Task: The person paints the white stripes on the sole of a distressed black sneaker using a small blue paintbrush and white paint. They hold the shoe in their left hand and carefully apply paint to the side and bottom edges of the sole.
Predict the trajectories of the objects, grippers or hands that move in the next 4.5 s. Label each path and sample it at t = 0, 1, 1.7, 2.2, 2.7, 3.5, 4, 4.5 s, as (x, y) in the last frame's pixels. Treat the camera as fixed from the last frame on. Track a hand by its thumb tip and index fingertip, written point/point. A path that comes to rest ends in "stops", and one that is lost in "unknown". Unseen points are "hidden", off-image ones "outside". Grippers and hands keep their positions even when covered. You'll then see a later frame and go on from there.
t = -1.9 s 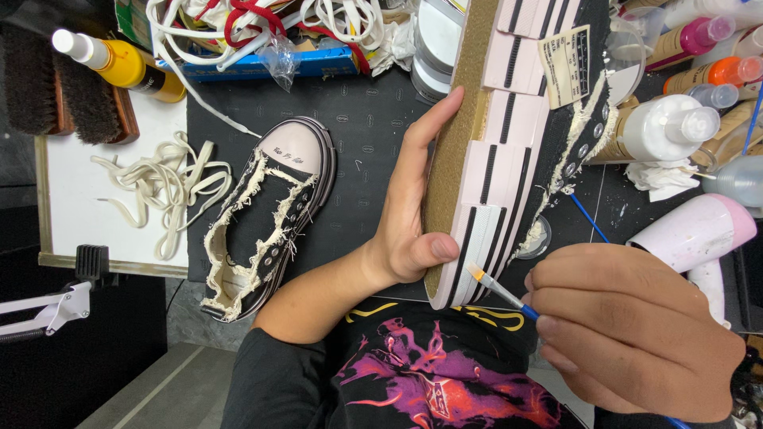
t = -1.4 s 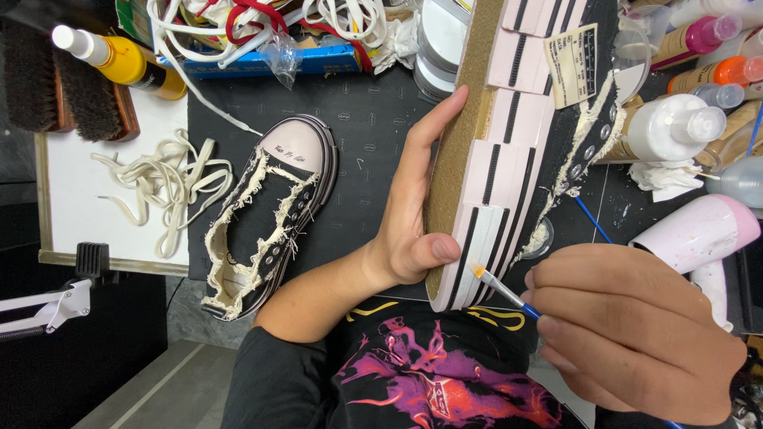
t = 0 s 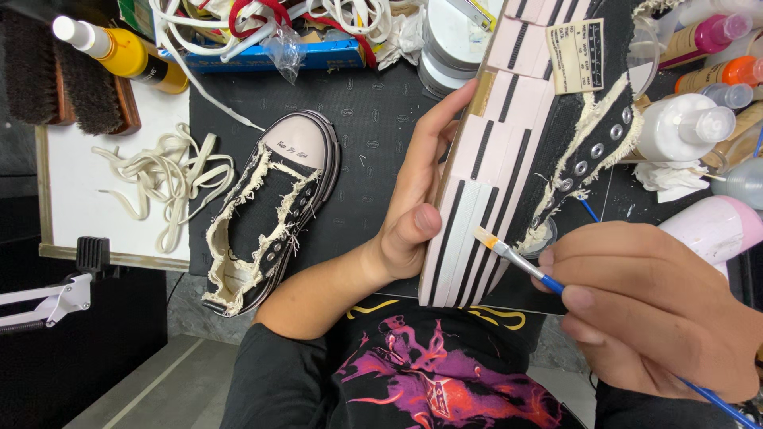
distressed black sneaker with striped sole: (532, 129) (527, 134) (522, 135) (519, 133) (512, 135) (507, 136) (506, 132) (506, 128)
blue flat-tipped paintbrush: (556, 287) (531, 307) (509, 330) (523, 342) (523, 330) (509, 345) (531, 333) (573, 273)
left hand: (426, 215)/(467, 94) (436, 237)/(461, 100) (433, 234)/(460, 96) (430, 230)/(455, 96) (429, 234)/(455, 92) (431, 232)/(443, 97) (433, 224)/(441, 91) (437, 224)/(438, 88)
right hand: (558, 307)/(572, 287) (529, 323)/(547, 307) (504, 364)/(527, 342) (512, 375)/(534, 349) (511, 350)/(529, 338) (497, 357)/(519, 348) (531, 345)/(544, 331) (570, 266)/(580, 253)

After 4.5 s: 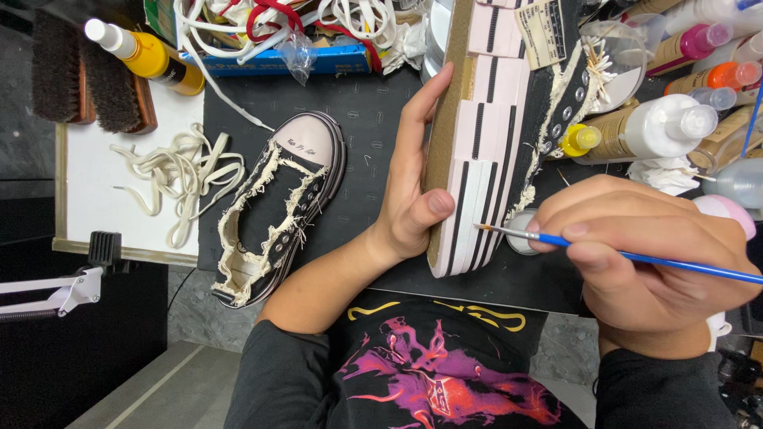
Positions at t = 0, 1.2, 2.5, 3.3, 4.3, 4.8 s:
blue flat-tipped paintbrush: (568, 243) (615, 249) (552, 257) (548, 258) (567, 246) (565, 245)
left hand: (440, 202)/(442, 81) (450, 223)/(448, 84) (452, 225)/(451, 84) (455, 228)/(456, 81) stops
right hand: (565, 235)/(574, 225) (630, 258)/(631, 237) (553, 276)/(560, 253) (554, 275)/(563, 255) (576, 268)/(584, 251) (563, 263)/(571, 245)

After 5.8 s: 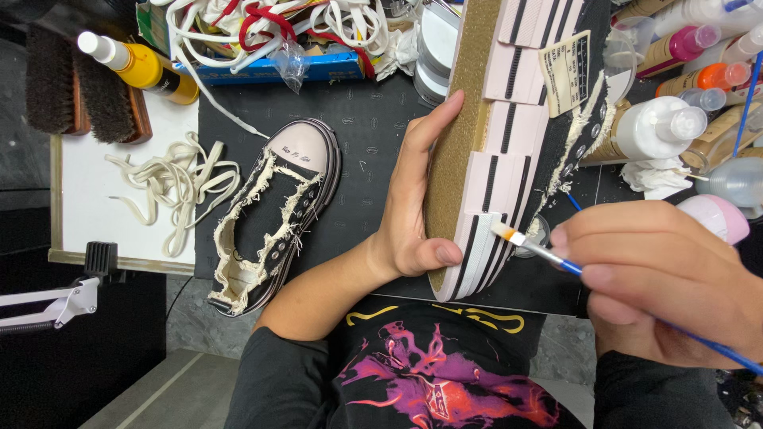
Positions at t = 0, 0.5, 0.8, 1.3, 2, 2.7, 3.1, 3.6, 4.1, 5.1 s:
blue flat-tipped paintbrush: (577, 271) (584, 261) (588, 263) (578, 259) (567, 265) (573, 268) (548, 289) (575, 281) (560, 290) (571, 281)
left hand: (454, 254)/(453, 96) (460, 259)/(453, 102) (461, 259)/(454, 103) (459, 257)/(454, 102) (459, 252)/(451, 99) (461, 253)/(455, 100) (458, 251)/(450, 98) (463, 253)/(449, 101) (469, 264)/(448, 114) (467, 265)/(447, 112)
right hand: (573, 287)/(583, 262) (598, 288)/(602, 251) (610, 294)/(607, 250) (589, 280)/(590, 244) (568, 280)/(573, 252) (573, 276)/(578, 246) (561, 301)/(563, 279) (587, 291)/(594, 266) (572, 313)/(579, 278) (577, 298)/(584, 265)

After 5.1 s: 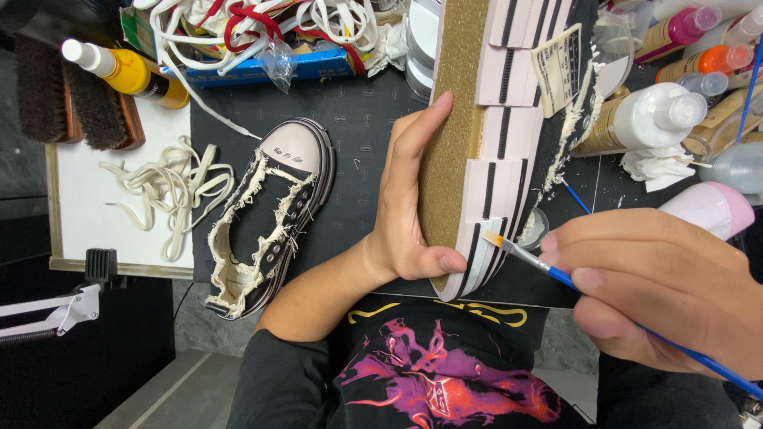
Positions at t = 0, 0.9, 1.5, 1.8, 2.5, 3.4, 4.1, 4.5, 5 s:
distressed black sneaker with striped sole: (504, 137) (500, 137) (498, 133) (499, 132) (495, 130) (489, 121) (489, 123) (489, 121) (499, 128)
blue flat-tipped paintbrush: (568, 280) (543, 294) (543, 307) (514, 319) (504, 329) (524, 314) (517, 299) (535, 296) (528, 294)
left hand: (459, 267)/(436, 108) (452, 264)/(435, 103) (440, 254)/(429, 85) (440, 256)/(429, 85) (429, 255)/(423, 87) (419, 238)/(416, 82) (422, 240)/(420, 86) (428, 238)/(420, 88) (439, 248)/(429, 88)
right hand: (575, 298)/(581, 264) (543, 314)/(557, 282) (536, 332)/(551, 301) (507, 345)/(533, 318) (495, 362)/(518, 330) (518, 337)/(542, 305) (510, 321)/(525, 286) (540, 319)/(547, 290) (527, 313)/(535, 284)

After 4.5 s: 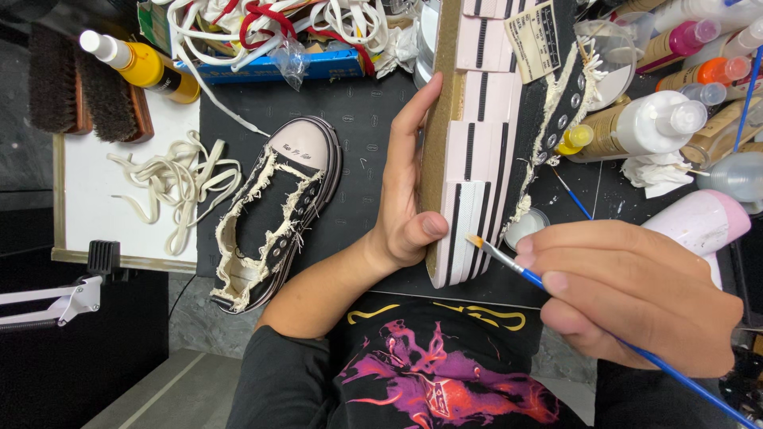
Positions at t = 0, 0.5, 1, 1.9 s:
blue flat-tipped paintbrush: (540, 284) (534, 280) (557, 279) (537, 289)
left hand: (440, 224)/(432, 90) (451, 233)/(441, 89) (448, 230)/(435, 87) (453, 236)/(440, 88)
right hand: (544, 307)/(552, 276) (532, 300)/(541, 269) (559, 289)/(567, 262) (546, 304)/(548, 276)

